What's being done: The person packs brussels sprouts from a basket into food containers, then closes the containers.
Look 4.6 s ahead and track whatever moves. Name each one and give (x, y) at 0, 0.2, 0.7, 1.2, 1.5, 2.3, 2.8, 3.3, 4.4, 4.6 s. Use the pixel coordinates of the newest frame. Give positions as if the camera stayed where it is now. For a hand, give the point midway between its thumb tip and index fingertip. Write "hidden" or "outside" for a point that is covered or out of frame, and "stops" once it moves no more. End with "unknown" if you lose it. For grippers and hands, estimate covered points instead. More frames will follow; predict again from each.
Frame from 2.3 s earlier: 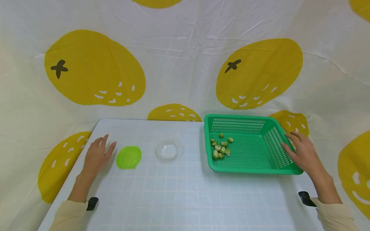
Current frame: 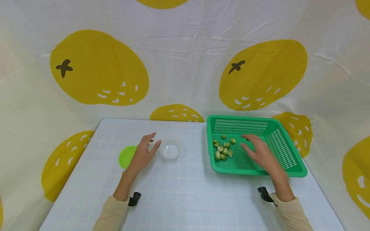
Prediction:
left hand: (157, 139) (160, 140) (165, 145) (167, 146) stops
right hand: (242, 142) (239, 142) (232, 145) (225, 149) (223, 150) (223, 152) (224, 154) (224, 154) (222, 152) (222, 151)

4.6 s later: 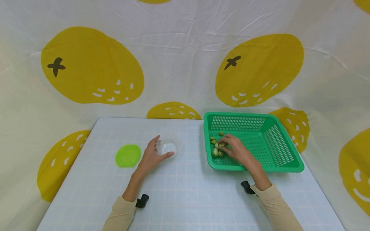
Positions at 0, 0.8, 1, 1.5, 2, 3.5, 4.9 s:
small green brussels sprout: (221, 146) (212, 139) (211, 138) (204, 134) (192, 135) (171, 140) (168, 146)
right hand: (219, 148) (210, 141) (209, 139) (202, 135) (190, 136) (167, 141) (163, 149)

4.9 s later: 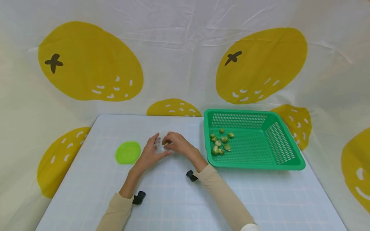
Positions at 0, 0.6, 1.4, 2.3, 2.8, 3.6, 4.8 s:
right hand: (162, 147) (161, 143) (168, 138) (200, 129) (210, 134) (214, 145) (213, 151)

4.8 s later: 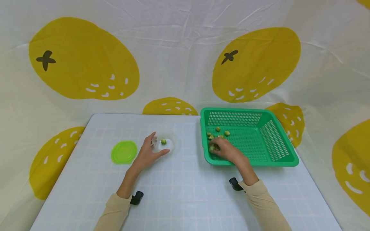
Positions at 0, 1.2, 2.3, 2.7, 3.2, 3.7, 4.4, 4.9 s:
large pale brussels sprout: (212, 148) (212, 149) (212, 143) (213, 137) (212, 130) (205, 127) (187, 128) (175, 130)
right hand: (209, 149) (209, 150) (209, 142) (212, 135) (212, 129) (205, 126) (187, 128) (175, 129)

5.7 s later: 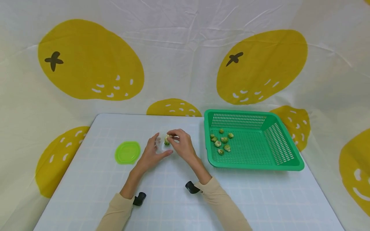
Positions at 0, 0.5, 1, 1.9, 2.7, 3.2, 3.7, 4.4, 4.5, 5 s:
large pale brussels sprout: (168, 138) (165, 144) (165, 147) hidden (166, 148) stops
right hand: (166, 137) (162, 142) (161, 146) (160, 145) (164, 142) (173, 136) (186, 131) (205, 129) (207, 129) (219, 133)

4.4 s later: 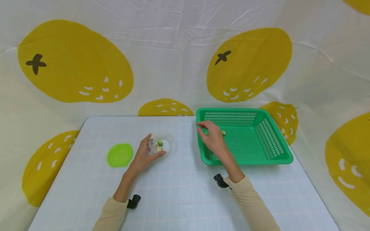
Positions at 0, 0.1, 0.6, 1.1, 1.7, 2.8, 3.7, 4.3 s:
leafy green brussels sprout: (219, 146) (219, 146) (219, 146) (219, 146) (219, 144) (219, 140) (210, 126) (195, 126)
right hand: (196, 128) (199, 128) (211, 131) (217, 138) (217, 145) (217, 141) (208, 128) (193, 128)

